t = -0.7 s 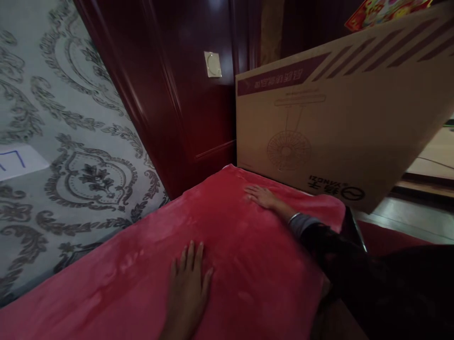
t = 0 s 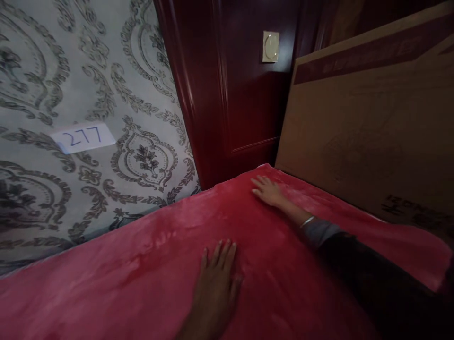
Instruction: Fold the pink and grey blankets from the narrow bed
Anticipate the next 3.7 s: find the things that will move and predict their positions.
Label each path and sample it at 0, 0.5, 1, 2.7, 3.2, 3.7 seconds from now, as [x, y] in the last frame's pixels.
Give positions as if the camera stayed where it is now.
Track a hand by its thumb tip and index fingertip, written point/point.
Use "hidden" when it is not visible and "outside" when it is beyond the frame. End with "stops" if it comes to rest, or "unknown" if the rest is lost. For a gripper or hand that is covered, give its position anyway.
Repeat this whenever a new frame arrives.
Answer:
pink fleece blanket: [192, 279] [192, 279] [192, 279] [182, 307] [181, 296] hidden
left hand: [236, 273]/[237, 246] [240, 278]/[238, 249] [238, 275]/[236, 246] outside outside/[250, 327] outside/[249, 329]
right hand: [254, 190]/[252, 182] [260, 180]/[261, 180] [298, 187]/[296, 188] [428, 257]/[425, 247] [378, 213]/[371, 213] unknown

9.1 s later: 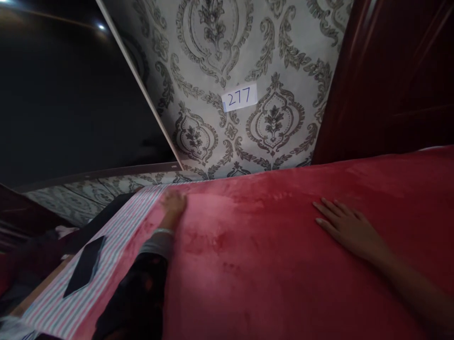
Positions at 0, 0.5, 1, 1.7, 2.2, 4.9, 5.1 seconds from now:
right hand: [316, 219]/[312, 202] [315, 219]/[311, 202] [314, 215]/[310, 201] [302, 206]/[301, 191] [252, 197]/[249, 186] outside outside

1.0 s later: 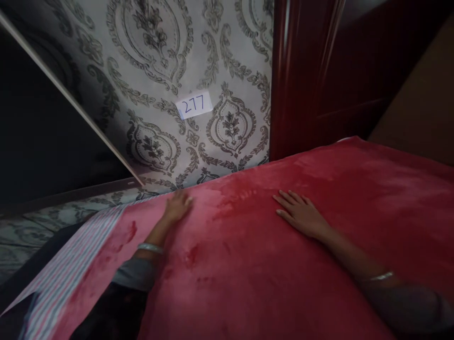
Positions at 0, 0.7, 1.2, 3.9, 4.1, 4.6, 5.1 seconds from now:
left hand: [198, 197]/[193, 189] [208, 200]/[205, 191] [207, 200]/[205, 190] unknown
right hand: [276, 209]/[272, 197] [266, 203]/[263, 190] [223, 203]/[220, 193] [407, 190]/[402, 177] outside [428, 227]/[417, 207] outside

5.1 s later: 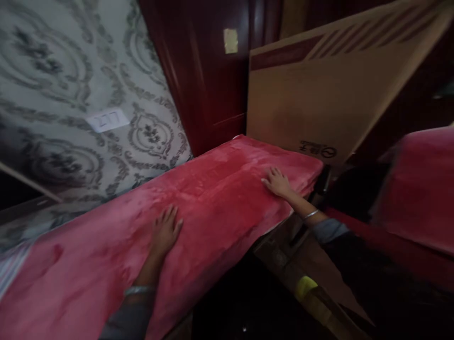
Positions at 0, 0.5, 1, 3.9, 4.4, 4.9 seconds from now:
left hand: [178, 222]/[176, 210] [163, 250]/[157, 236] [89, 319]/[78, 324] [64, 282]/[52, 279] [92, 247]/[85, 243] [140, 211]/[137, 205]
right hand: [262, 180]/[265, 171] [245, 198]/[245, 187] [245, 197]/[245, 188] unknown

